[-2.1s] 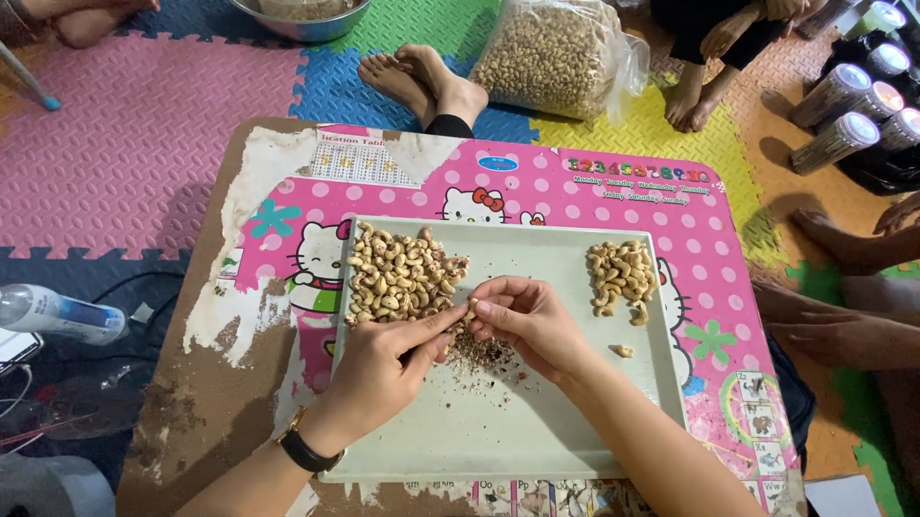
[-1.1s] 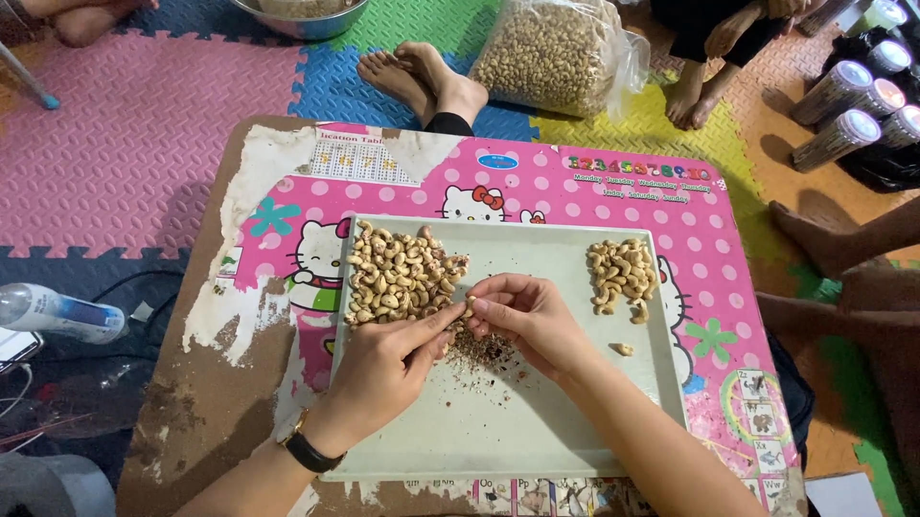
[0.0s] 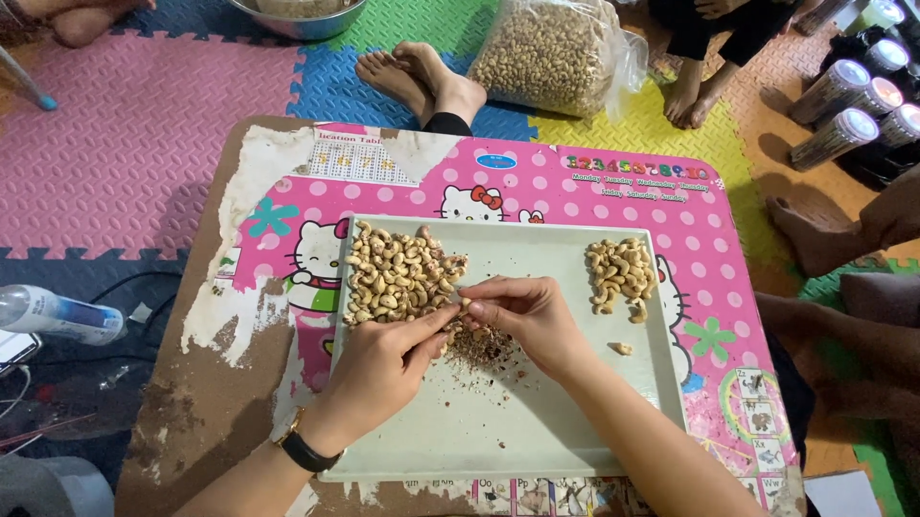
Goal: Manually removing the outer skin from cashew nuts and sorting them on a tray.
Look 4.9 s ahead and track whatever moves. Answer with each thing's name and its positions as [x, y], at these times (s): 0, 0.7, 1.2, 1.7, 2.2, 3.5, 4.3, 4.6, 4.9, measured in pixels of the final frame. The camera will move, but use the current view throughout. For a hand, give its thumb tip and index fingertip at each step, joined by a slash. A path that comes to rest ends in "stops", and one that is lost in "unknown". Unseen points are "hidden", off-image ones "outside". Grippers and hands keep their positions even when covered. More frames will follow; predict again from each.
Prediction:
small black-handled knife: [413, 348] [411, 347] [432, 328] [413, 349] [412, 346] [431, 323] [423, 332] [421, 330] [439, 335]
cashew nut: [466, 303] [464, 299] [464, 299] [464, 299] [461, 300] [466, 307] [463, 321] stops
left hand: [437, 344]/[456, 307] [433, 337]/[455, 301] [426, 331]/[449, 287] [431, 342]/[455, 301] [429, 339]/[452, 304] [439, 330]/[442, 304] [421, 331]/[457, 299] [422, 331]/[456, 301] [443, 340]/[462, 299]

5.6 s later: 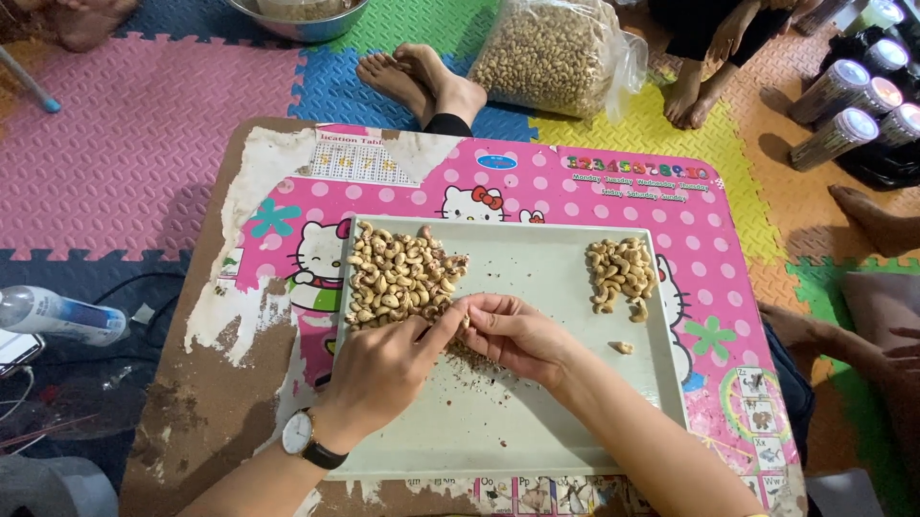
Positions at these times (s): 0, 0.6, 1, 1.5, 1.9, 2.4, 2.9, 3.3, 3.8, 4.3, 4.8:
left hand: [421, 335]/[459, 294] [432, 330]/[462, 297] [441, 328]/[434, 321] [442, 328]/[432, 326] [435, 330]/[448, 285] [434, 333]/[449, 291] [423, 322]/[444, 291] [440, 335]/[449, 299] [416, 329]/[444, 294] [432, 327]/[447, 295] [440, 331]/[449, 297]
right hand: [474, 313]/[460, 306] [472, 316]/[464, 312] [472, 314]/[463, 297] [471, 318]/[471, 303] [470, 321]/[474, 314] [469, 326]/[483, 305] [469, 329]/[485, 302] [468, 333]/[482, 304] [466, 335]/[481, 307] [469, 332]/[462, 304] [464, 337]/[460, 304]

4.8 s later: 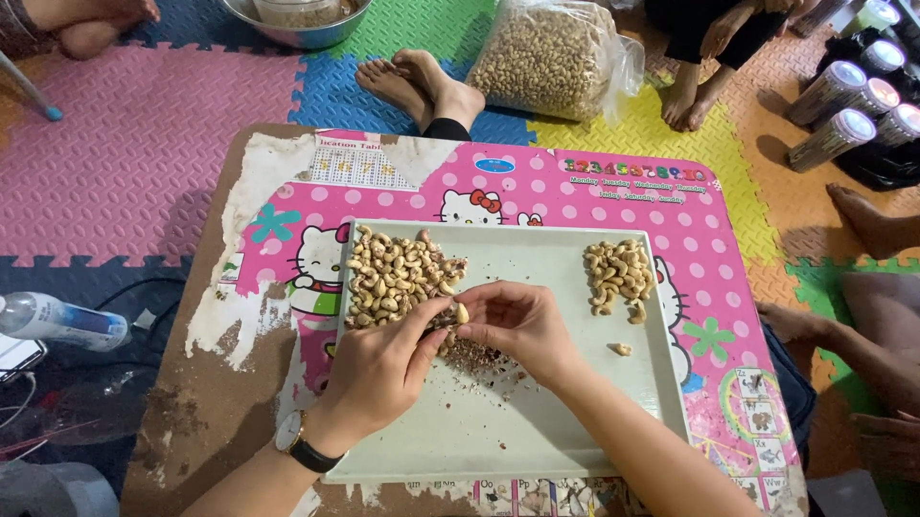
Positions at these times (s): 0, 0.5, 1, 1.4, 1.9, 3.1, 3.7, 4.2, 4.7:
cashew nut: [460, 313] [597, 270] hidden hidden hidden hidden hidden hidden hidden
left hand: [438, 331]/[447, 297] [427, 327]/[426, 305] [434, 331]/[434, 317] [437, 337]/[440, 324] [438, 340]/[456, 304] [431, 344]/[468, 308] [435, 345]/[469, 311] stops
right hand: [463, 337]/[458, 304] [603, 279]/[600, 260] [512, 341]/[500, 330] [481, 340]/[469, 331] [485, 336]/[478, 301] [481, 342]/[476, 318] stops

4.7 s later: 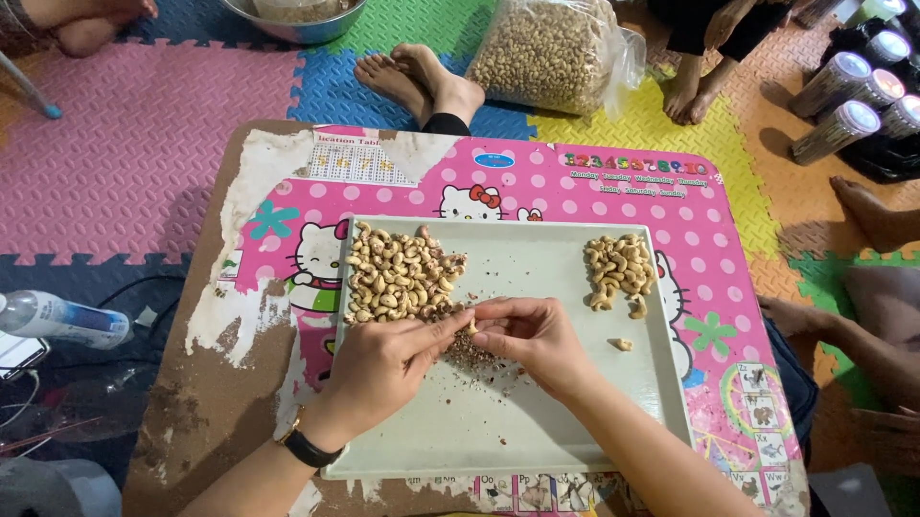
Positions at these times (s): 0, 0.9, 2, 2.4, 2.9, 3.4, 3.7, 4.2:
left hand: [435, 345]/[474, 313] [437, 341]/[472, 313] [437, 340]/[468, 307] [448, 338]/[449, 311] [439, 344]/[475, 310] [438, 344]/[471, 307] [447, 342]/[469, 307] [419, 358]/[465, 318]

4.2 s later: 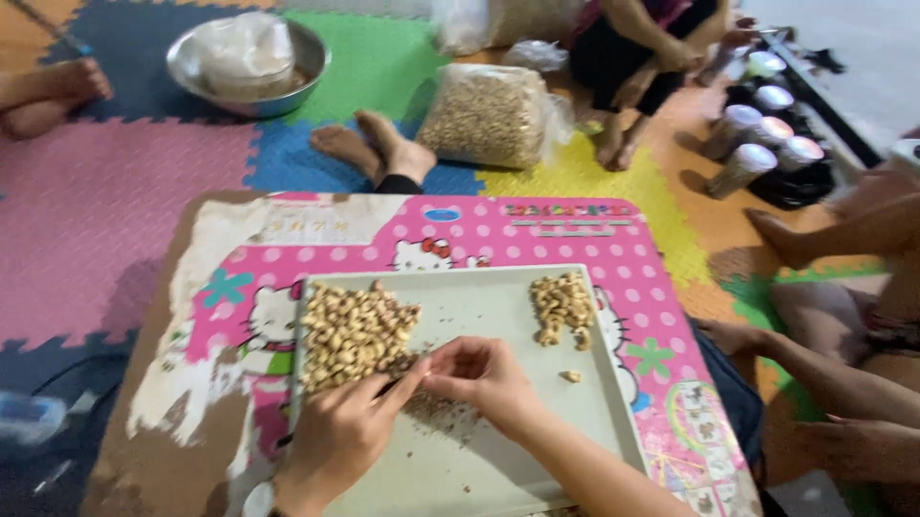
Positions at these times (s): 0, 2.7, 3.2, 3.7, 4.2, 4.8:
small black-handled knife: [394, 382] [483, 355] [379, 393] [397, 404] [391, 410] [390, 391]
left hand: [379, 403]/[422, 359] [479, 362]/[503, 326] [391, 391]/[401, 372] [407, 407]/[413, 380] [409, 407]/[400, 405] [396, 391]/[406, 365]
right hand: [430, 386]/[428, 370] [475, 480]/[447, 478] [454, 382]/[437, 376] [444, 389]/[430, 371] [444, 385]/[429, 366] [451, 378]/[435, 361]

